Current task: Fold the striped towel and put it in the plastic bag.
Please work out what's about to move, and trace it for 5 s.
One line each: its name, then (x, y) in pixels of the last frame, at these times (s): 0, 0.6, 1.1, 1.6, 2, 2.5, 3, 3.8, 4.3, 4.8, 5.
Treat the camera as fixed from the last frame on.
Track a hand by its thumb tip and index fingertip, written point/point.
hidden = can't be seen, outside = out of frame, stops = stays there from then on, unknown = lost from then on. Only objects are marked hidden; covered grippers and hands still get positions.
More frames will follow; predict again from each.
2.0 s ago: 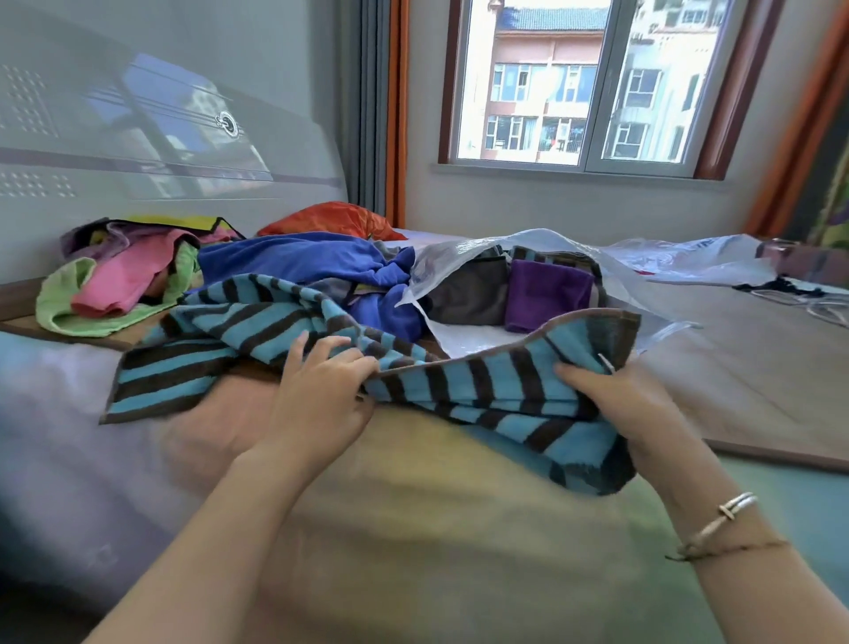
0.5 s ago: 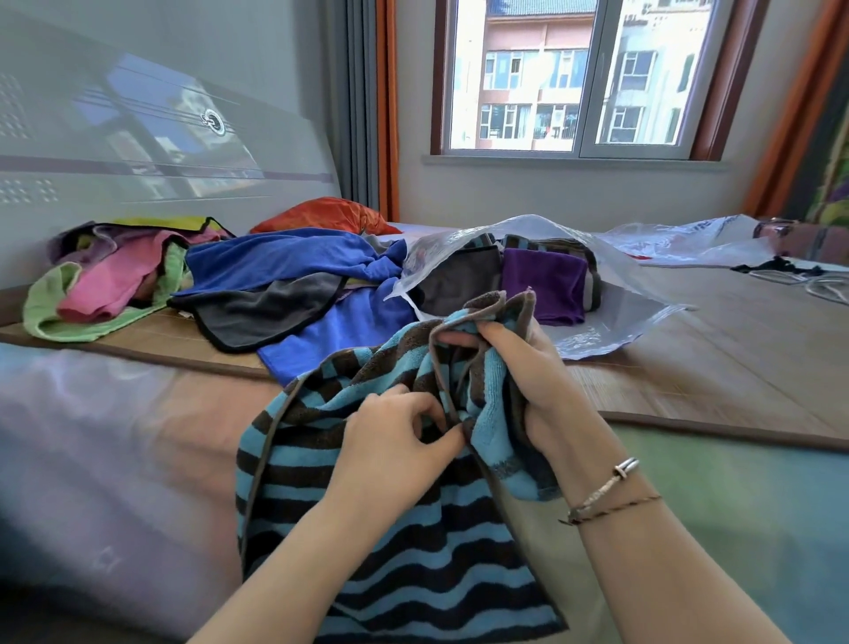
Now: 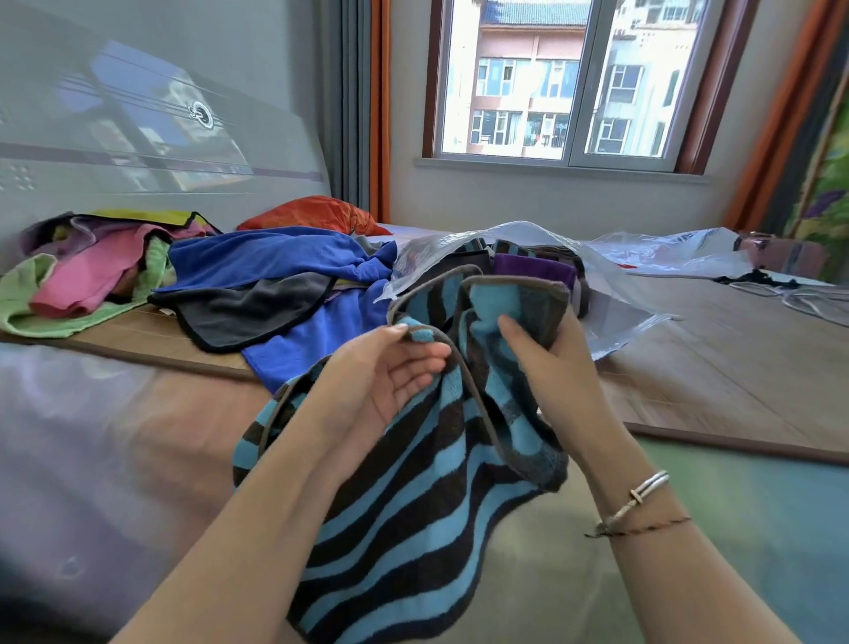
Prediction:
blue and brown striped towel: (418, 451) (429, 450) (434, 454) (429, 462) (420, 464) (405, 466) (365, 454) (359, 442) (369, 431) (383, 434) (384, 428)
left hand: (409, 326)/(434, 335) (471, 420)/(489, 387) (479, 431)/(477, 422) (491, 366)/(490, 342) (477, 344)/(478, 327) (432, 329)/(433, 324) (302, 302)/(298, 304) (340, 367)/(324, 341) (397, 372)/(395, 327) (398, 391)/(398, 381) (385, 379)/(384, 369)
right hand: (498, 313)/(503, 297) (551, 357)/(541, 358) (545, 373)/(535, 364) (506, 369)/(481, 356) (486, 369)/(460, 359) (483, 398)/(493, 367) (433, 425)/(457, 399) (324, 512)/(372, 508) (414, 417)/(423, 413) (411, 442)/(428, 404) (421, 459)/(436, 429)

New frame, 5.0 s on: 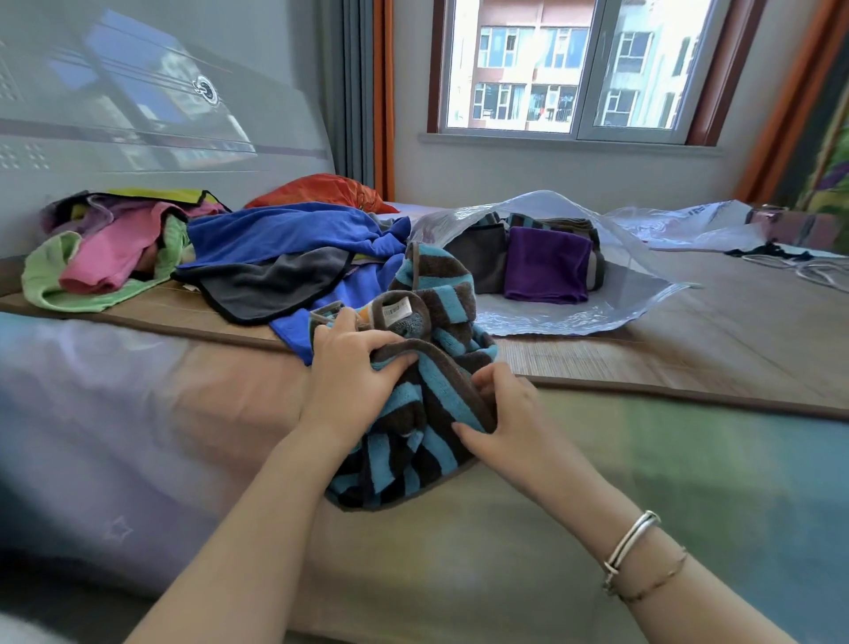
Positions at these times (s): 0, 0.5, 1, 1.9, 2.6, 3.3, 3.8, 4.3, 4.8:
blue and brown striped towel: (418, 392) (446, 279) (373, 167) (187, 141) (207, 268) (255, 333) (238, 312) (235, 327) (239, 324)
left hand: (418, 345)/(415, 336) (367, 211)/(331, 167) outside (23, 3)/outside (52, 301)/(32, 303) (136, 285)/(108, 256) (248, 242)/(280, 280) (260, 275)/(279, 294) (279, 285)/(275, 300)
right hand: (454, 420)/(468, 391) (622, 200)/(606, 196) outside (342, 21)/(344, 11) (370, 288)/(375, 284) (348, 269)/(362, 278) (276, 284)/(277, 248) (250, 277)/(259, 284) (327, 264)/(340, 260)

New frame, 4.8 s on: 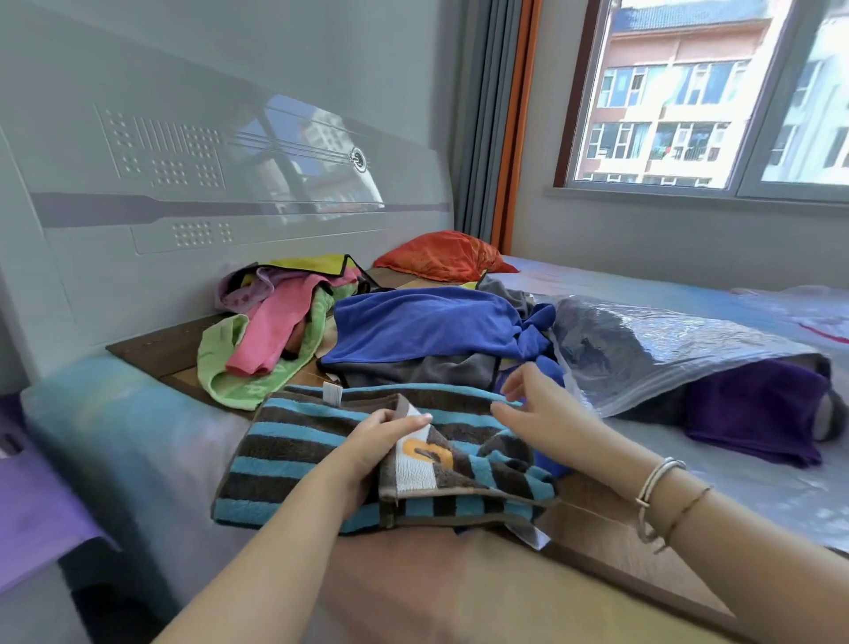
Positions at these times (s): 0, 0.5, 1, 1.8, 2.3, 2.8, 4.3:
blue and brown striped towel: (387, 458) (390, 460) (394, 457) (394, 452) (435, 472) (389, 494) (828, 544)
left hand: (435, 419)/(423, 424) (407, 425)/(408, 430) (412, 422)/(414, 427) (439, 411)/(450, 413) (486, 473)/(483, 446) (301, 472)/(300, 496) (693, 480)/(695, 452)
right hand: (490, 400)/(504, 394) (530, 461)/(523, 484) (527, 476)/(520, 493) (545, 465)/(568, 490) (552, 425)/(550, 421) (343, 478)/(369, 476) outside

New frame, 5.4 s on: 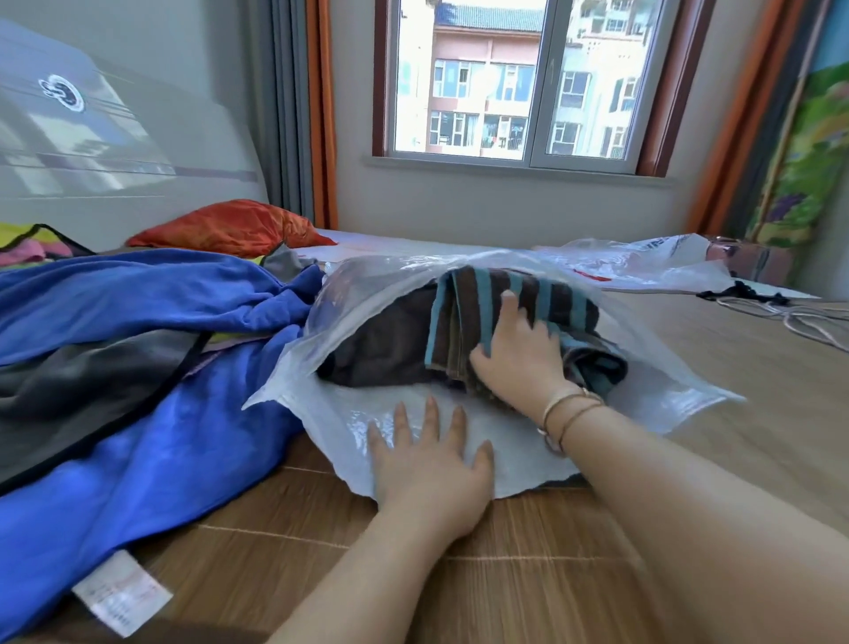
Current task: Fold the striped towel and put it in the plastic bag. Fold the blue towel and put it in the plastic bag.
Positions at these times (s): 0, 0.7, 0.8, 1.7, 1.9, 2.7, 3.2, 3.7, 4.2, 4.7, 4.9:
blue towel: (146, 295) (146, 295) (146, 295) (146, 295) (146, 295) (101, 360) (236, 459) (305, 518) (359, 609) (379, 628) outside
left hand: (481, 439)/(458, 397) (477, 438)/(463, 411) (460, 438)/(465, 424) outside outside outside outside/(69, 610) outside (164, 602)/(111, 533) outside outside
right hand: (481, 344)/(509, 294) (487, 377)/(490, 332) (499, 415)/(492, 358) (70, 367)/(82, 340) (56, 359)/(76, 346) (99, 475)/(49, 473) (379, 599)/(357, 578) (498, 622)/(483, 560) (533, 608)/(463, 564) (566, 604)/(544, 566) outside

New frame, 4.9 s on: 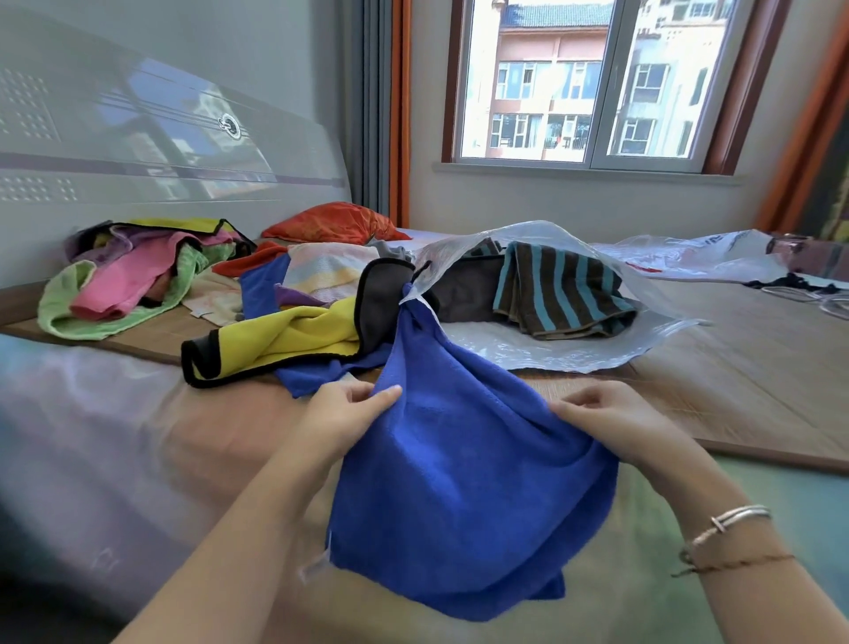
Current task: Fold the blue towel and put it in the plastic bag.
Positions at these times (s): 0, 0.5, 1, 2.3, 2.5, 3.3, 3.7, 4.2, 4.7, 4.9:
blue towel: (467, 478) (478, 385) (465, 465) (446, 459) (443, 460) (448, 473) (446, 456) (446, 448) (449, 433) (448, 427)
left hand: (401, 385)/(398, 406) (305, 242)/(325, 235) (323, 249)/(336, 252) (513, 540)/(529, 486) (511, 490)/(511, 476) (467, 390)/(464, 402) (466, 396)/(444, 403) (485, 390)/(480, 390) (476, 423)/(467, 408) (452, 442)/(437, 423)
right hand: (545, 406)/(560, 420) (725, 251)/(675, 249) (640, 284)/(649, 294) (594, 506)/(575, 495) (565, 499)/(541, 478) (528, 524)/(520, 526) (534, 449)/(526, 448) (500, 373)/(504, 374) (535, 350)/(516, 342) (545, 333)/(528, 330)

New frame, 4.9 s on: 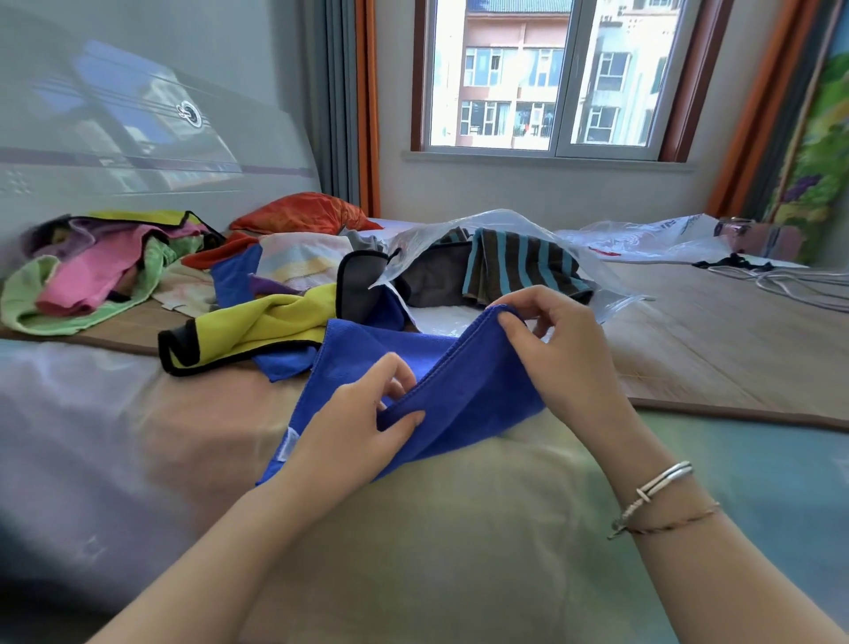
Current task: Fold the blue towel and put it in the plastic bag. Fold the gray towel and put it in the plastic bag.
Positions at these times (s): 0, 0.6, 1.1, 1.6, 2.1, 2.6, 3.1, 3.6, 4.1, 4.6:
blue towel: (418, 392) (433, 326) (447, 383) (445, 355) (449, 390) (456, 394) (403, 384) (389, 387) (480, 298) (431, 294)
clear plastic bag: (497, 266) (497, 266) (497, 266) (497, 266) (497, 266) (497, 266) (497, 266) (497, 266) (497, 266) (442, 245)
left hand: (423, 408)/(409, 392) (323, 110)/(273, 195) (327, 269)/(326, 265) (347, 279)/(349, 275) (354, 451)/(336, 452) (364, 385)/(349, 391) (355, 382)/(352, 391) (345, 378)/(354, 348) (400, 300)/(371, 281) (392, 286)/(376, 298)
right hand: (501, 308)/(486, 306) (640, 109)/(632, 106) (561, 250)/(554, 248) (549, 266)/(545, 263) (560, 391)/(563, 374) (543, 372)/(551, 377) (406, 342)/(409, 313) (431, 357)/(434, 333) (482, 285)/(480, 275) (440, 272)/(459, 244)

